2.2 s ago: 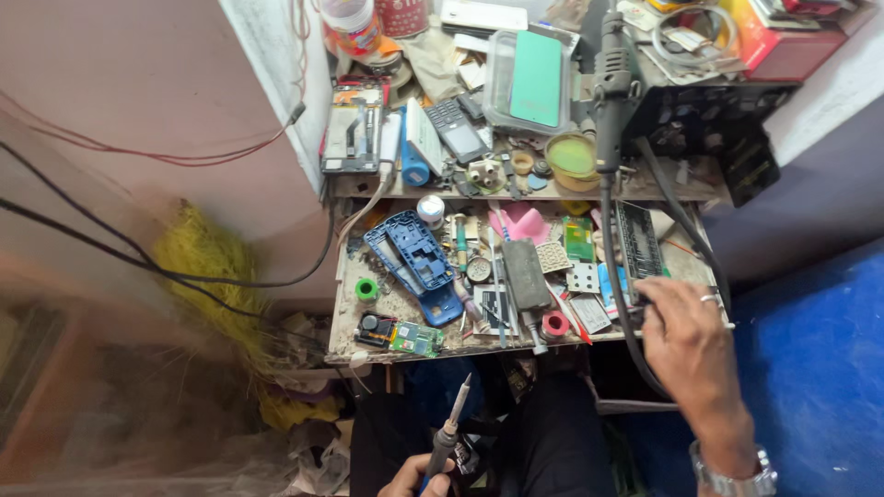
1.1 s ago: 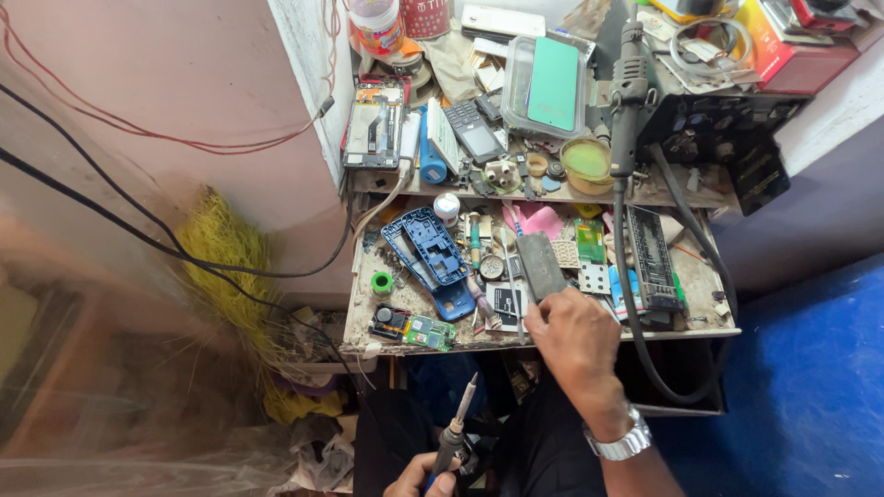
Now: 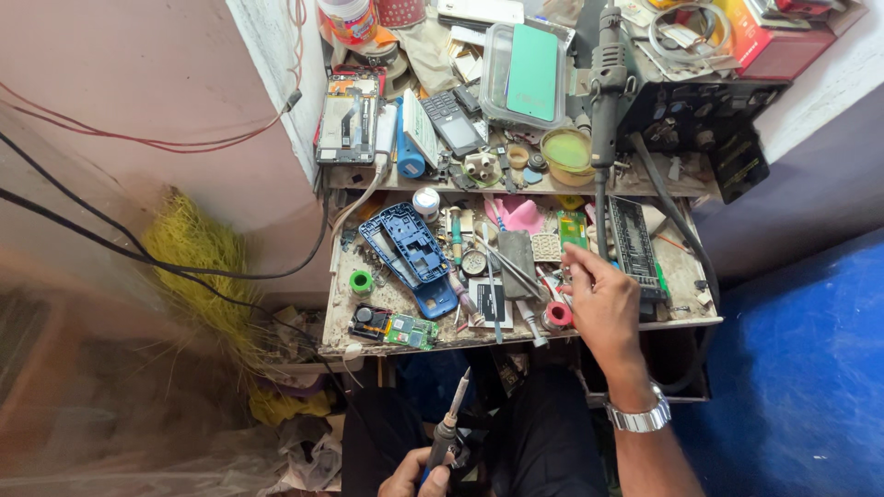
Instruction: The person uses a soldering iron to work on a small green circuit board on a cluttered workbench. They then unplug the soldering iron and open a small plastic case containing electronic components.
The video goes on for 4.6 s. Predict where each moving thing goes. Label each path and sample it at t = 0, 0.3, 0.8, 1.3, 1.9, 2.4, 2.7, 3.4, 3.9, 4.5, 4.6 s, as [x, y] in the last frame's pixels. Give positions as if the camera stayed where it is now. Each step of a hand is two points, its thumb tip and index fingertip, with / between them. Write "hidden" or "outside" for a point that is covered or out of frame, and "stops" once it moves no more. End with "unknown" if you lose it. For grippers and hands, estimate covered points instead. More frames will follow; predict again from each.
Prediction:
blue-handled soldering iron: [443, 439] [442, 437] [445, 436] [437, 437] [440, 431] [437, 440] [440, 441] [454, 442] [510, 397] [500, 391] [498, 393]
metal tweezers: [514, 271] [494, 269] [494, 269] [490, 259] [615, 330] [536, 322] [529, 318] [558, 301] [578, 352] [554, 329] [549, 333]
small red spool: [558, 315] [558, 315] [558, 315] [558, 315] [558, 315] [558, 315] [560, 305] [579, 288] stops
left hand: [444, 457]/[446, 458] [442, 457]/[446, 456] [443, 457]/[447, 458] [441, 457]/[442, 454] [445, 457]/[447, 455] [446, 461]/[444, 458] [447, 462]/[446, 462] [453, 467]/[457, 463] [507, 412]/[512, 409] [488, 405]/[505, 411] [484, 404]/[504, 415]
right hand: [572, 265]/[568, 241] [579, 261]/[585, 239] [515, 304]/[517, 291] [494, 290]/[502, 269] [572, 342]/[561, 345] [540, 330]/[562, 333] [532, 332]/[551, 329] [550, 319]/[582, 313] [592, 370]/[589, 360] [572, 337]/[574, 328] [564, 343]/[568, 338]

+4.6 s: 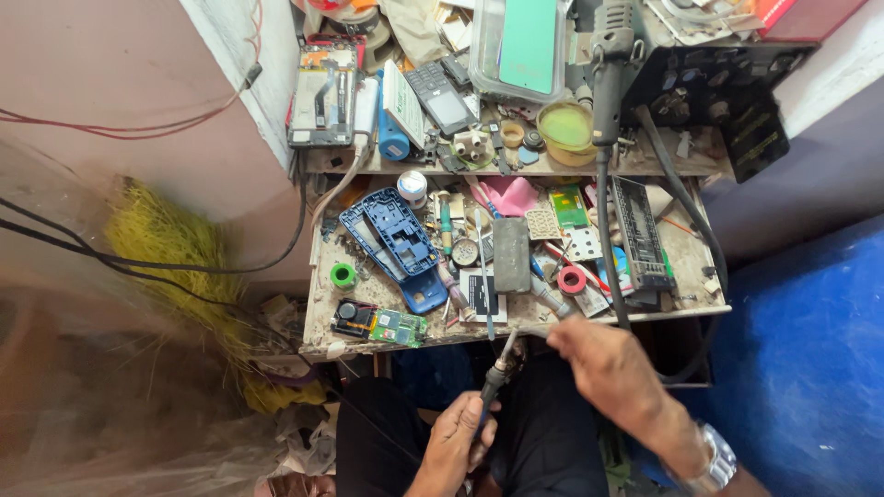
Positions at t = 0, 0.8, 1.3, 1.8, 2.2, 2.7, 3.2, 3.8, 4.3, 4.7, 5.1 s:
blue-handled soldering iron: [490, 388] [492, 388] [496, 388] [491, 405] [439, 433] [422, 415] [477, 406] [507, 345] [463, 346] [451, 351] [438, 346]
metal tweezers: [541, 331] [554, 306] [532, 329] [561, 274] [505, 338] [395, 418] [422, 423] [317, 248] [323, 243] [328, 235] [327, 234]
left hand: [475, 401]/[496, 410] [471, 398]/[495, 418] [481, 404]/[499, 410] [495, 429]/[486, 417] [436, 466]/[438, 447] [422, 442]/[425, 423] [466, 450]/[447, 423] [345, 288]/[330, 273] [352, 286]/[335, 261] stops
right hand: [558, 340]/[563, 334] [567, 326]/[572, 321] [549, 341]/[555, 335] [571, 304]/[573, 281] [508, 332]/[511, 323] [446, 458]/[461, 434] [452, 437]/[463, 412] [507, 355]/[506, 320] [442, 336]/[457, 313] [424, 338]/[433, 317] [410, 331]/[415, 311]

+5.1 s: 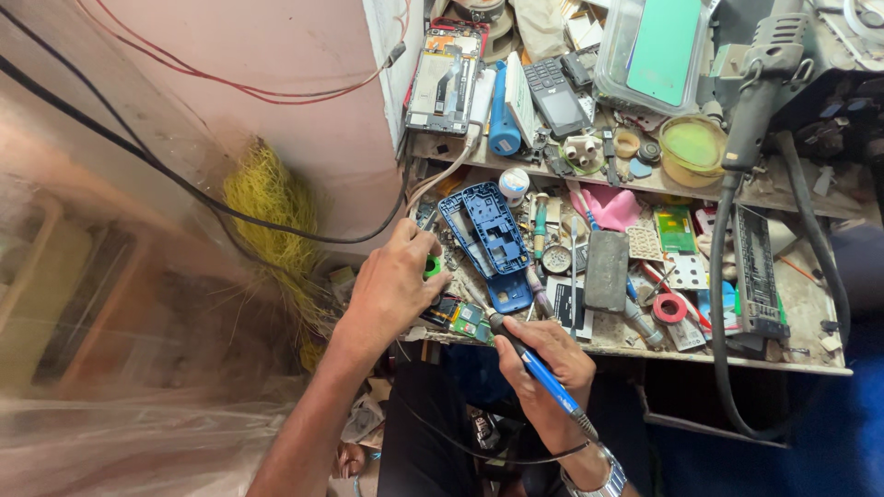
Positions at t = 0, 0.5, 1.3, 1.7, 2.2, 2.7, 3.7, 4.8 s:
blue-handled soldering iron: [528, 359] [524, 358] [616, 362] [624, 370] [596, 392] stops
metal tweezers: [427, 224] [426, 224] [423, 253] [461, 297] stops
small green circuit board: [460, 319] [460, 319] [460, 319] [479, 327] stops
left hand: [449, 277]/[434, 256] [449, 277]/[432, 258] [440, 298]/[433, 276] [472, 341]/[469, 312] stops
right hand: [499, 337]/[509, 318] [493, 338]/[503, 317] [619, 346]/[591, 342] [624, 363]/[600, 361] [576, 384]/[582, 364] stops

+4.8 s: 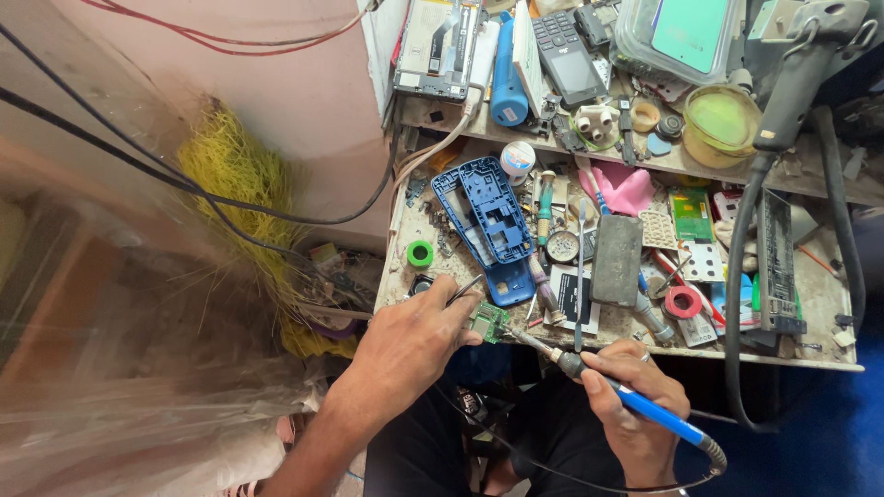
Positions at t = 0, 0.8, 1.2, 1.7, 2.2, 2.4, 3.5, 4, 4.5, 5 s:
blue-handled soldering iron: [604, 382] [604, 385] [609, 387] [607, 386] [614, 389] [621, 409] [481, 415] stops
metal tweezers: [466, 287] [466, 287] [466, 287] [466, 287] [468, 289] [470, 293] [452, 365] [449, 367] [445, 364] [453, 366]
small green circuit board: [485, 320] [485, 320] [486, 320] [486, 320] [486, 323] [486, 320] [465, 308] stops
left hand: [478, 339]/[476, 298] [478, 340]/[476, 298] [478, 340]/[476, 298] [481, 339]/[476, 299] [479, 340]/[475, 297] [485, 345]/[484, 299] [457, 421]/[479, 394] [460, 423]/[482, 396] [457, 423]/[475, 393] [464, 426]/[482, 396]
right hand: [583, 374]/[588, 354] [580, 377]/[587, 357] [584, 378]/[592, 356] [584, 380]/[592, 357] [582, 381]/[601, 355] [585, 383]/[614, 377] [564, 472]/[567, 430] [545, 454]/[556, 446] [535, 457]/[552, 427] [543, 463]/[556, 422]

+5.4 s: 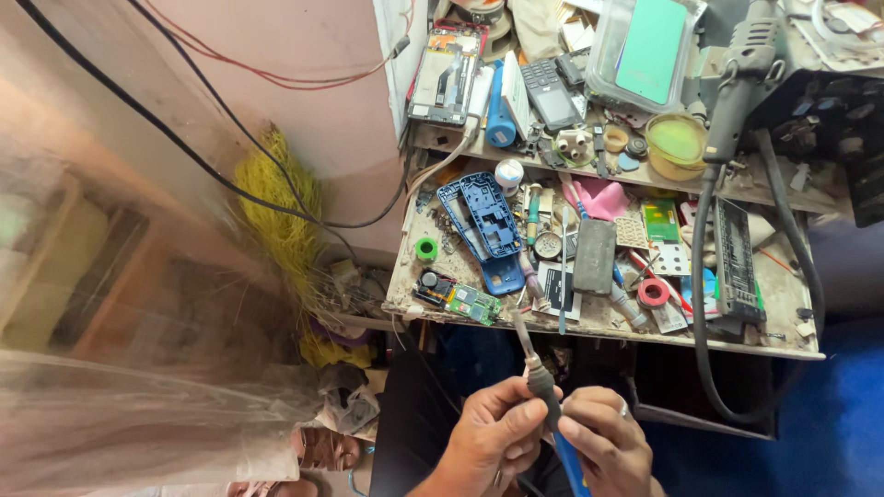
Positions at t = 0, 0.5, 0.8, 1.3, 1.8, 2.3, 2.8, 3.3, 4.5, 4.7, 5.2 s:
blue-handled soldering iron: [550, 407] [647, 364] [596, 351] [578, 351] [580, 351] [578, 348] stops
metal tweezers: [451, 320] [458, 314] [451, 277] [453, 276] [451, 275] [451, 274] [453, 274] [452, 277] hidden hidden hidden
small green circuit board: [460, 300] [460, 300] [472, 303] [475, 307] stops
left hand: [536, 401]/[549, 397] [492, 358]/[487, 330] [460, 311]/[459, 277] stops
right hand: [548, 430]/[563, 420] [662, 378]/[651, 344] [581, 350]/[586, 332] [561, 354]/[568, 332] [564, 349]/[569, 330] [567, 342]/[568, 326] [572, 342]/[571, 327] [567, 341]/[567, 326] [574, 341]/[572, 329] [571, 340]/[570, 328] [569, 336]/[565, 323]

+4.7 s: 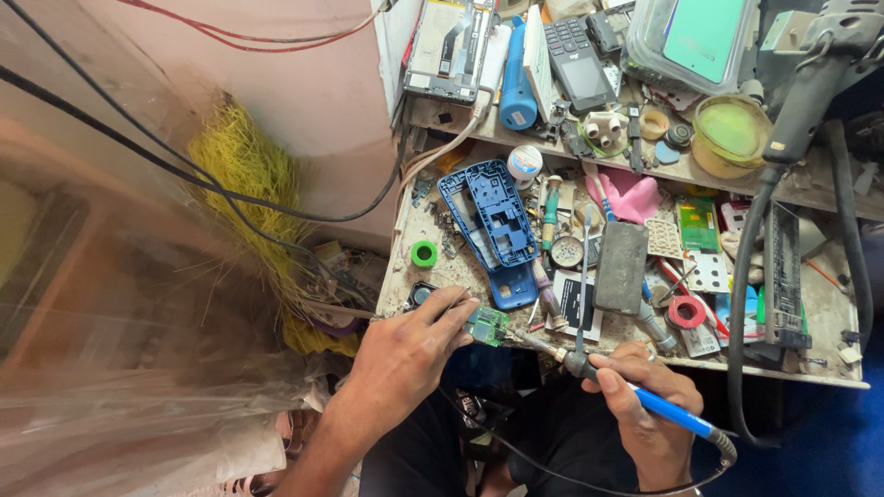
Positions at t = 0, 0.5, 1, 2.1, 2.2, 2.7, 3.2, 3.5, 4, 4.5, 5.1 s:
blue-handled soldering iron: [615, 384] [613, 380] [613, 379] [614, 377] [614, 378] [615, 376] [621, 376] [615, 376] [614, 377] [615, 379] [621, 359]
right hand: [599, 374]/[597, 357] [597, 369]/[592, 352] [600, 370]/[594, 352] [598, 367]/[593, 350] [598, 366]/[593, 351] [598, 364]/[594, 348] [607, 362]/[601, 348] [599, 365]/[596, 351] [598, 366]/[594, 352] [600, 368]/[595, 355] [606, 347]/[605, 328]

